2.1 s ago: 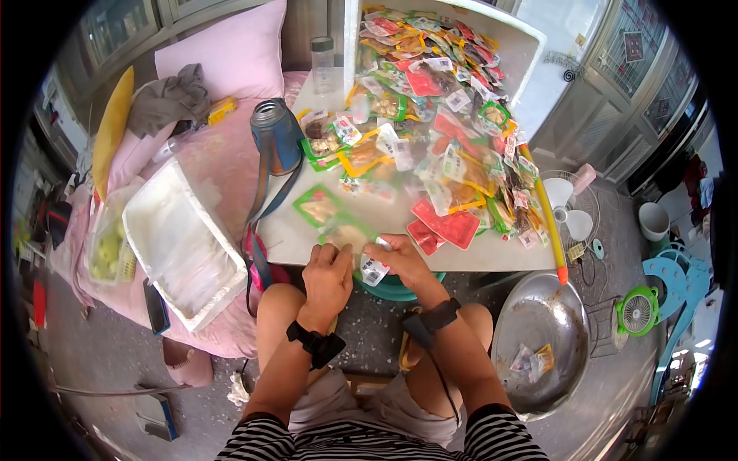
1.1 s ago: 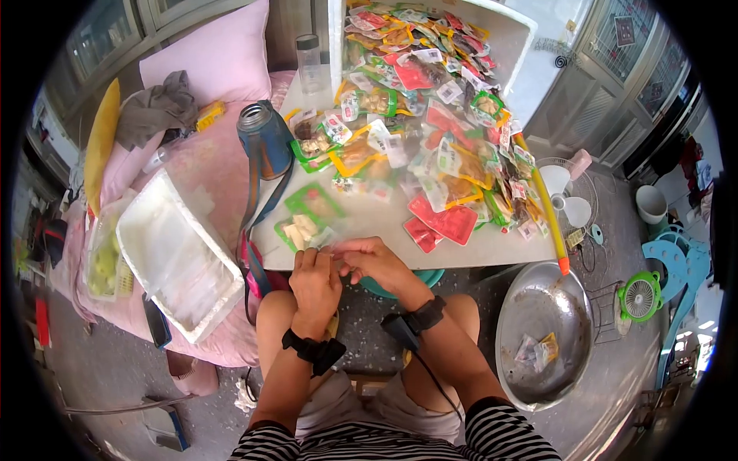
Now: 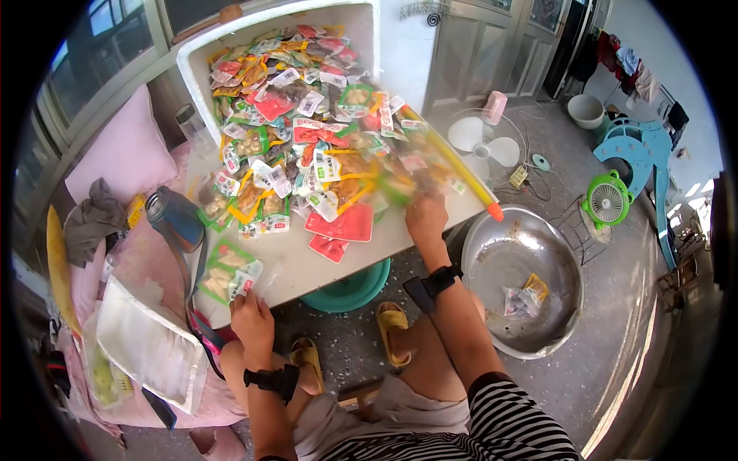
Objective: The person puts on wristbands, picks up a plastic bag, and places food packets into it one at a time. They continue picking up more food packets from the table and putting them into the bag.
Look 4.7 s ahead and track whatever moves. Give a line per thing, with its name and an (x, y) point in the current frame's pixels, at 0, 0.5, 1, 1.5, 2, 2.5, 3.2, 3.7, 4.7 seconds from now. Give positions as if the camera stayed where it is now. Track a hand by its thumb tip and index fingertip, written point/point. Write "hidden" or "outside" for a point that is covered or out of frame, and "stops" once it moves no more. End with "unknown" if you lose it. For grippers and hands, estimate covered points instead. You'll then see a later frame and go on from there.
clear plastic zip bag: (235, 274) (239, 272) (239, 272) (239, 271) (237, 271) (242, 270) (240, 269) (240, 269) (387, 297)
green snack packet: (235, 260) (232, 260) (226, 261) (221, 263) (219, 263) (213, 260) (212, 259) (219, 259) (394, 319)
green snack packet: (226, 284) (223, 284) (218, 285) (215, 288) (211, 286) (211, 288) (209, 288) (213, 287) (385, 325)
green snack packet: hidden (405, 194) (299, 285) (297, 295) (281, 287) (240, 275) (222, 268) (228, 266) (397, 317)
left hand: (259, 303)/(250, 289) (258, 304)/(249, 290) (257, 300)/(253, 294) (251, 300)/(249, 296) (246, 304)/(239, 287) (248, 302)/(243, 287) (250, 302)/(245, 288) (263, 308)/(246, 290) (247, 359)/(241, 346)
right hand: (411, 205)/(416, 198) (413, 192)/(413, 195) (315, 273)/(310, 269) (316, 279)/(305, 276) (298, 270)/(287, 269) (263, 286)/(259, 269) (256, 280)/(248, 267) (267, 256)/(272, 246) (432, 274)/(424, 260)

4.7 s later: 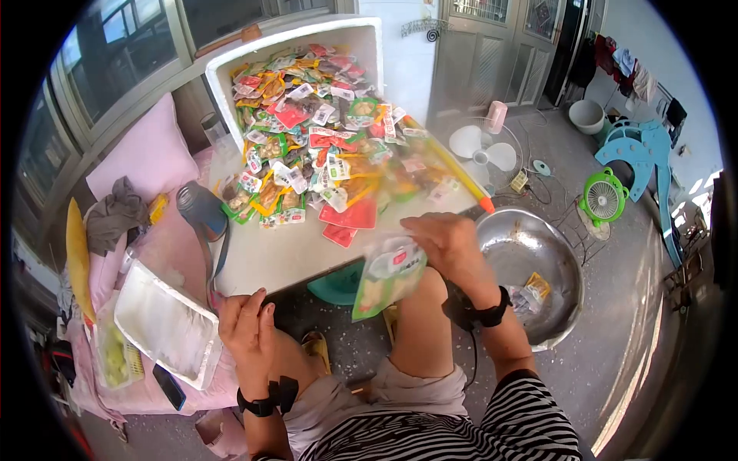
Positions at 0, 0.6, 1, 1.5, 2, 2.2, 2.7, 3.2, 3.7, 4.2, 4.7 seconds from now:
clear plastic zip bag: (389, 274) (537, 278) (527, 273) (515, 267) stops
clear plastic zip bag: hidden hidden hidden hidden hidden hidden hidden hidden (170, 327) (160, 322) (244, 257)
left hand: (267, 307)/(263, 293) (207, 362)/(203, 358) (139, 360)/(133, 351) (168, 390)/(163, 397) (171, 376)/(165, 389) (170, 377)/(166, 388) (169, 372)/(163, 388) (159, 372)/(153, 385) (162, 334)/(162, 333) (157, 330)/(153, 333) (272, 272)/(270, 268)
right hand: (419, 237)/(412, 225) (544, 258)/(548, 260) (406, 224)/(404, 219) (312, 265)/(310, 264) (314, 271)/(313, 270) (312, 272)/(310, 271) (311, 276)/(310, 274) (310, 279)/(308, 277) (313, 279)/(313, 278) (315, 280)/(316, 279) (303, 262)/(305, 260)

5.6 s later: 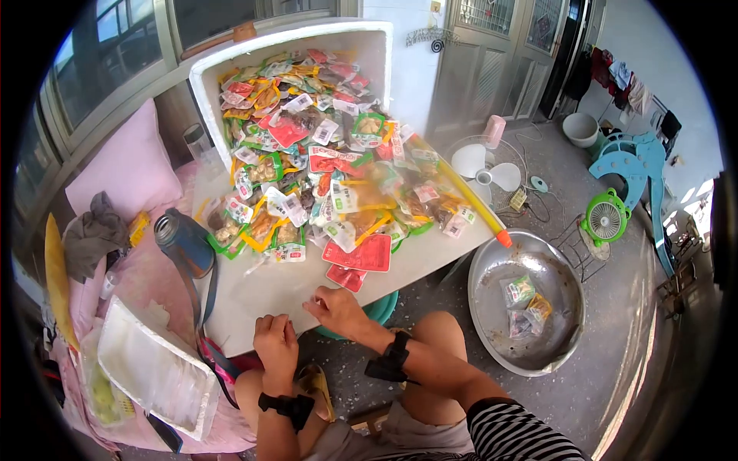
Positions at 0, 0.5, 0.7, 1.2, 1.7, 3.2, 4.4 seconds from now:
yellow snack packet: hidden hidden hidden (446, 214) (444, 223) (330, 268) (291, 305)
left hand: (287, 325)/(286, 320) (297, 324)/(293, 318) (301, 328)/(294, 319) (301, 322)/(293, 317) (300, 322)/(293, 317) (301, 321)/(293, 316) (291, 319)/(288, 302)
right hand: (315, 299)/(318, 296) (459, 186)/(453, 190) (466, 207)/(465, 206) (434, 225)/(451, 208) (430, 237)/(444, 223) (342, 270)/(340, 268) (306, 305)/(300, 306)

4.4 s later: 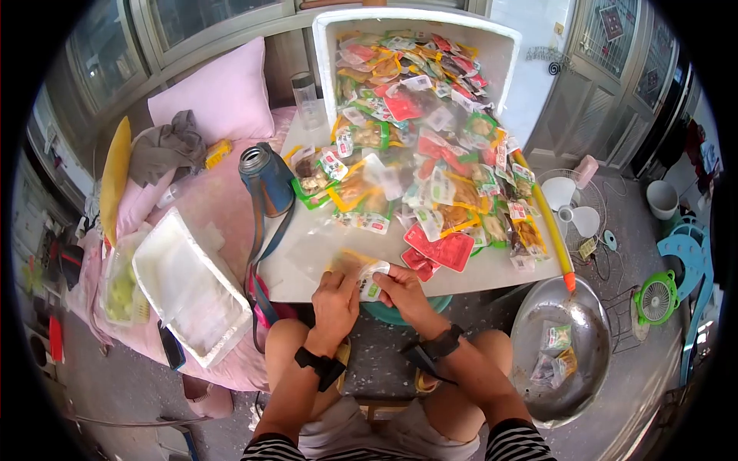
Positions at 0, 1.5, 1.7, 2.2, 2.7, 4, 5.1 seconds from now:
clear plastic zip bag: (344, 255) (331, 251) (335, 254) (343, 254) (344, 255) (327, 256) (303, 260)
yellow snack packet: (360, 272) (328, 248) (333, 248) (345, 250) (344, 252) (322, 251) (297, 256)
yellow snack packet: (526, 229) (526, 229) (526, 229) (526, 229) (526, 229) (396, 287) (302, 260)
left hand: (355, 286)/(358, 269) (337, 298)/(343, 279) (336, 298)/(342, 280) (338, 297)/(344, 281) (343, 292)/(346, 280) (350, 291)/(351, 280) (335, 287)/(337, 275)
right hand: (375, 277)/(367, 276) (362, 298)/(356, 279) (360, 296)/(357, 281) (357, 294)/(358, 284) (488, 250)/(493, 244) (419, 268)/(410, 272) (345, 279)/(337, 283)

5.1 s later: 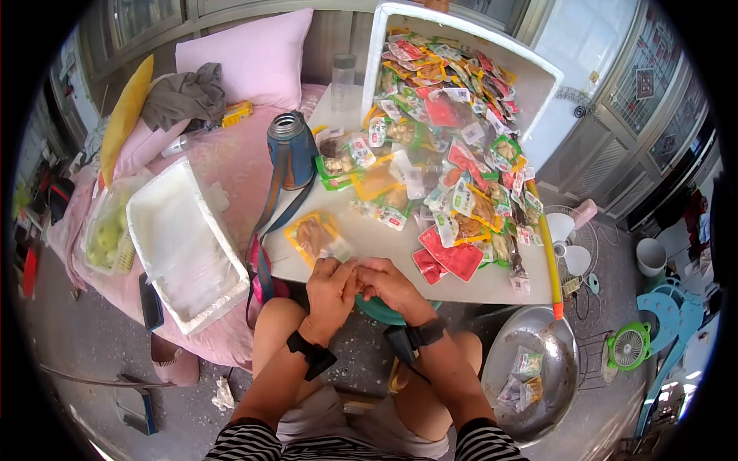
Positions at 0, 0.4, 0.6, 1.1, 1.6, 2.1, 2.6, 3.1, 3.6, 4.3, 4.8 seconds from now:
yellow snack packet: (316, 235) (328, 238) (332, 240) (330, 240) (330, 240) (326, 239) (321, 239) (316, 237) stops
yellow snack packet: (476, 203) (476, 203) (476, 203) (476, 203) (474, 205) (434, 247) (396, 264) (373, 264) (355, 253) (337, 232) (335, 232)
right hand: (359, 268)/(349, 270) (488, 260)/(479, 257) (533, 269)/(529, 267) (487, 247)/(490, 244) (461, 213)/(476, 200) (457, 246)/(447, 245) (413, 265)/(409, 259) (375, 278)/(371, 263) (371, 271)/(363, 267) (351, 262)/(348, 266) (354, 259)/(348, 261)

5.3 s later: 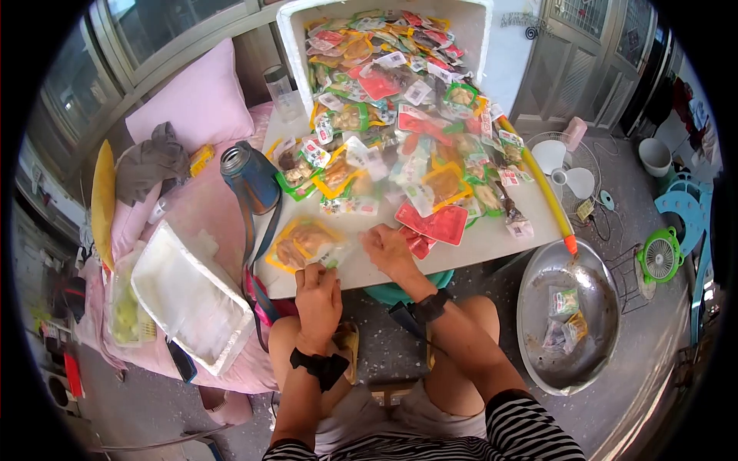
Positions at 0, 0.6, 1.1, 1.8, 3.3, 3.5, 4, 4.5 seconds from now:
clear plastic zip bag: (309, 247) (317, 248) (338, 317) (557, 356) (570, 319) stops
yellow snack packet: (296, 251) (317, 254) (353, 344) (559, 373) hidden hidden hidden hidden
yellow snack packet: (294, 255) (313, 256) (352, 345) (557, 376) hidden hidden hidden hidden
yellow snack packet: (316, 241) (330, 243) (360, 342) (566, 375) hidden hidden hidden hidden
clear plastic zip bag: hidden hidden hidden hidden hidden hidden (188, 305) (208, 268)
left hand: (335, 284)/(336, 271) (331, 290)/(336, 277) (329, 321)/(335, 310) (452, 394)/(458, 384) (348, 337)/(350, 335) (308, 340)/(313, 337) (178, 322)/(181, 322) (226, 291)/(221, 298)
right hand: (361, 240)/(370, 242) (369, 233)/(363, 232) (365, 313)/(356, 281) (601, 352)/(601, 350) (425, 272)/(419, 244) (391, 289)/(386, 281) (368, 276)/(363, 271) (369, 277)/(366, 272)

